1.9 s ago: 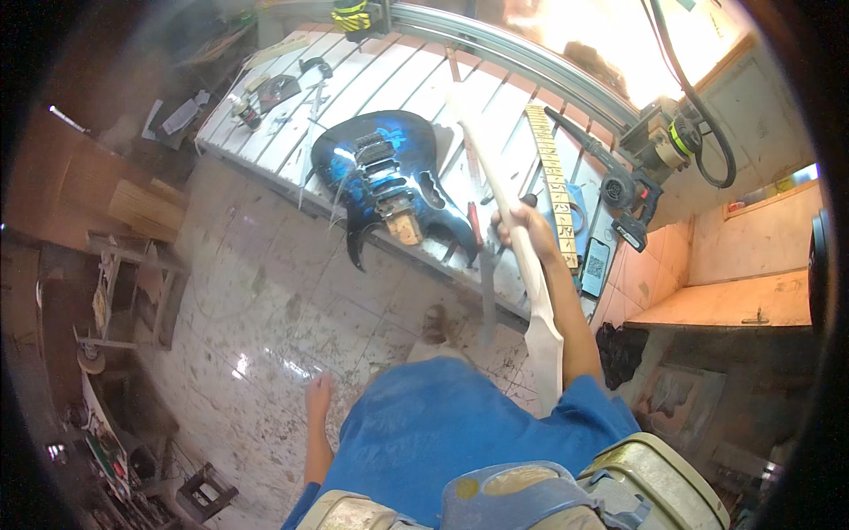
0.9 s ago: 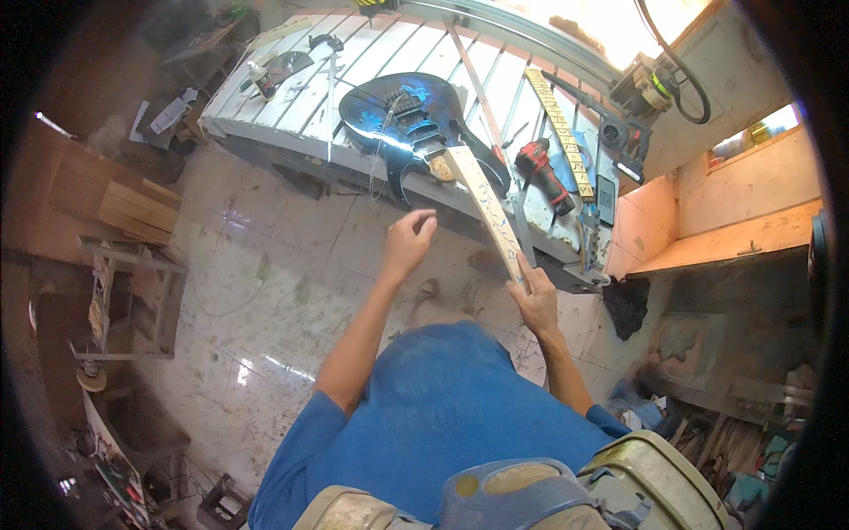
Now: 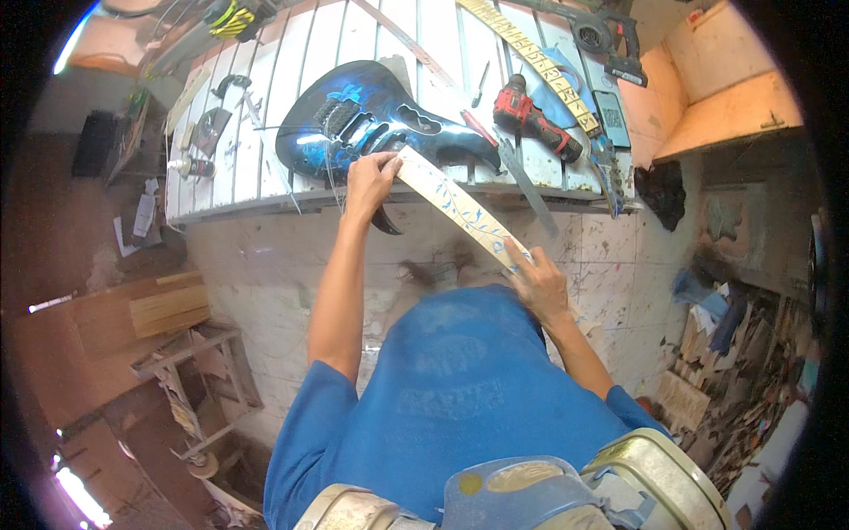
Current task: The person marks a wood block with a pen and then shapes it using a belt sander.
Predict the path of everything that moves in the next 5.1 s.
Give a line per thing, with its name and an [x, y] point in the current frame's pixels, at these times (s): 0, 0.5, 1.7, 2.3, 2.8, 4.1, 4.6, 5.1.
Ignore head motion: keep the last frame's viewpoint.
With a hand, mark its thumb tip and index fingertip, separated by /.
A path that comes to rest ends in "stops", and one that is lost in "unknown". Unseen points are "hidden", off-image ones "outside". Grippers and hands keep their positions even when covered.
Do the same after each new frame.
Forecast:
pale wooden guitar neck with blue vine inlay: [488, 231] [481, 238] [470, 236] [458, 231] [462, 230] [386, 440] [368, 507] [327, 471]
left hand: [399, 159]/[394, 154] [387, 168]/[388, 157] [387, 172]/[379, 170] [381, 178]/[374, 177] [387, 177]/[378, 174] [329, 457]/[314, 443] [372, 517]/[346, 495] [324, 470]/[316, 452]
right hand: [513, 278]/[508, 240] [510, 285]/[501, 246] [499, 278]/[484, 235] [491, 270]/[473, 232] [492, 274]/[472, 230] [405, 438]/[399, 428] [382, 498]/[381, 495] [383, 428]/[370, 417]

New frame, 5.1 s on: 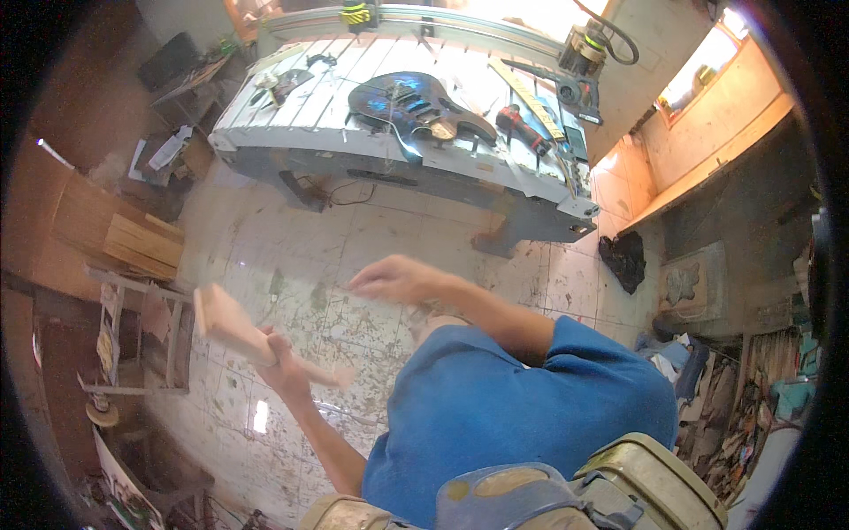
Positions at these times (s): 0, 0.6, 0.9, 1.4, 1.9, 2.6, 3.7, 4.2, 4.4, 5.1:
pale wooden guitar neck with blue vine inlay: [269, 351] [359, 239] [364, 230] [339, 215] [321, 203] [314, 218] [300, 224] [299, 226] [297, 229] [309, 225]
clear pen with dark grip: hidden hidden [494, 120] [401, 96] [343, 92] [326, 100] [322, 145] [314, 135] [318, 148] [311, 106]
left hand: [272, 334]/[267, 327] [374, 235]/[368, 243] [374, 212]/[356, 222] [345, 200]/[316, 193] [320, 177]/[297, 180] [315, 191]/[291, 191] [301, 201]/[284, 200] [300, 203]/[282, 201] [298, 205]/[280, 204] [308, 203]/[288, 199]
right hand: [366, 291]/[353, 284] [501, 111]/[498, 108] [496, 106]/[496, 107] [406, 79]/[396, 75] [323, 82]/[335, 72] [296, 101]/[312, 90] [292, 153]/[303, 140] [287, 145]/[298, 134] [291, 158]/[302, 146] [282, 115]/[293, 103]

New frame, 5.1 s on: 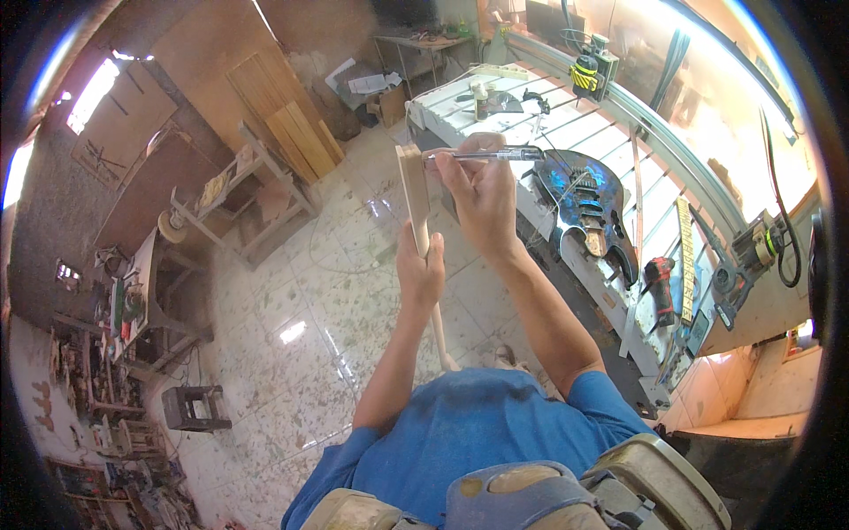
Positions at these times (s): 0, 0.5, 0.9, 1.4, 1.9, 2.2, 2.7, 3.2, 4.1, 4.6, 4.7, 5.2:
pale wooden guitar neck with blue vine inlay: [423, 252] [417, 256] [414, 256] [367, 262] [344, 263] [346, 264] [342, 255] [350, 261] [407, 276] [303, 371] [284, 396] [262, 483]
clear pen with dark grip: [486, 155] [490, 172] [496, 182] [507, 233] [491, 252] [490, 255] [492, 239] [657, 252] hidden hidden hidden hidden
left hand: [434, 235]/[421, 219] [428, 238]/[415, 225] [423, 250]/[404, 231] [391, 251]/[378, 244] [382, 257]/[382, 264] [382, 258]/[382, 264] [377, 248]/[372, 251] [369, 257]/[364, 243] [415, 239]/[398, 229] [281, 338]/[275, 327] [252, 371]/[251, 355] [214, 500]/[213, 473]
right hand: [444, 158]/[463, 149] [459, 173]/[475, 166] [457, 193]/[472, 185] [474, 250]/[487, 240] [459, 278]/[472, 266] [458, 280]/[471, 267] [460, 271]/[473, 260] [652, 245]/[649, 255] [655, 249]/[663, 247] [568, 251]/[568, 250] [491, 306]/[492, 304] [304, 472]/[308, 457]

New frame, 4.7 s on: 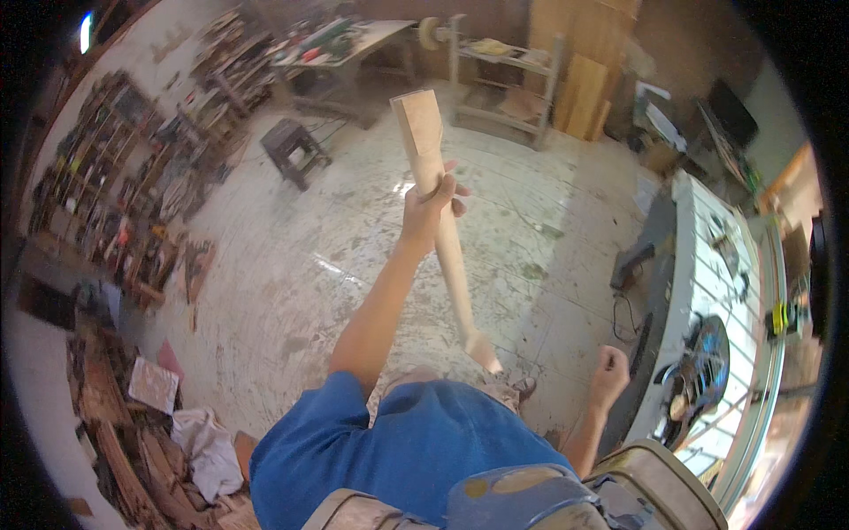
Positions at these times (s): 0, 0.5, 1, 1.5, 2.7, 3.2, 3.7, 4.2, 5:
pale wooden guitar neck with blue vine inlay: [440, 219] [311, 248] [261, 214] [236, 178] [186, 146] [203, 126] [226, 106] [218, 102] [216, 109]
left hand: [452, 175]/[453, 165] [254, 214]/[281, 198] [221, 212]/[236, 210] [220, 285]/[229, 286] [172, 155]/[174, 158] [193, 132]/[200, 137] [222, 114]/[228, 116] [216, 114]/[218, 110] [213, 125]/[217, 123]
right hand: [608, 350]/[608, 350] [359, 281]/[371, 275] [276, 225]/[286, 230] [237, 184]/[245, 191] [216, 129]/[221, 126] [220, 111]/[225, 107] [217, 99]/[225, 99] [221, 88]/[221, 91] [214, 91]/[222, 95]

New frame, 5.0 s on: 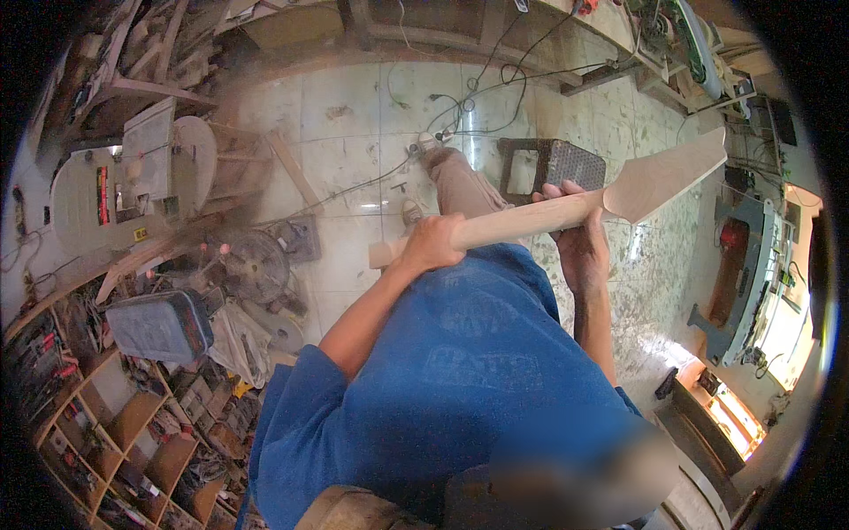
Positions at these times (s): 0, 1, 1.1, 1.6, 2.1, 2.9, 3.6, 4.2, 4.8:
pale wooden guitar neck with blue vine inlay: [517, 221] [639, 5] [648, 7] outside outside [656, 9] outside stops
left hand: [461, 246]/[461, 229] [660, 55]/[650, 50] [668, 37]/[655, 37] outside [680, 6]/outside [655, 7]/outside outside outside outside
right hand: [604, 208]/[566, 181] [662, 145]/[653, 125] [674, 133]/[660, 110] [708, 94]/[690, 84] [728, 70]/[722, 76] [692, 25]/[690, 29] [682, 14]/[681, 19] [686, 17]/[685, 23] [689, 20]/[687, 24]

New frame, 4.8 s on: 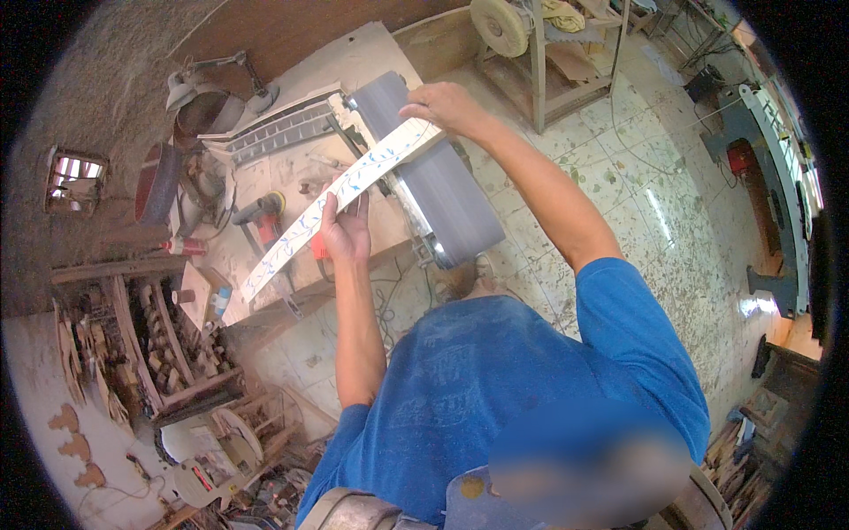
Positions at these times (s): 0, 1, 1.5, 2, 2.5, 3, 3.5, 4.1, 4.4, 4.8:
right hand: [401, 113]/[419, 108] [409, 111]/[425, 107] [395, 121]/[415, 117] [394, 129]/[411, 122] [398, 119]/[418, 116] [394, 117]/[413, 115] [394, 117]/[411, 114] [399, 115]/[416, 111] stops

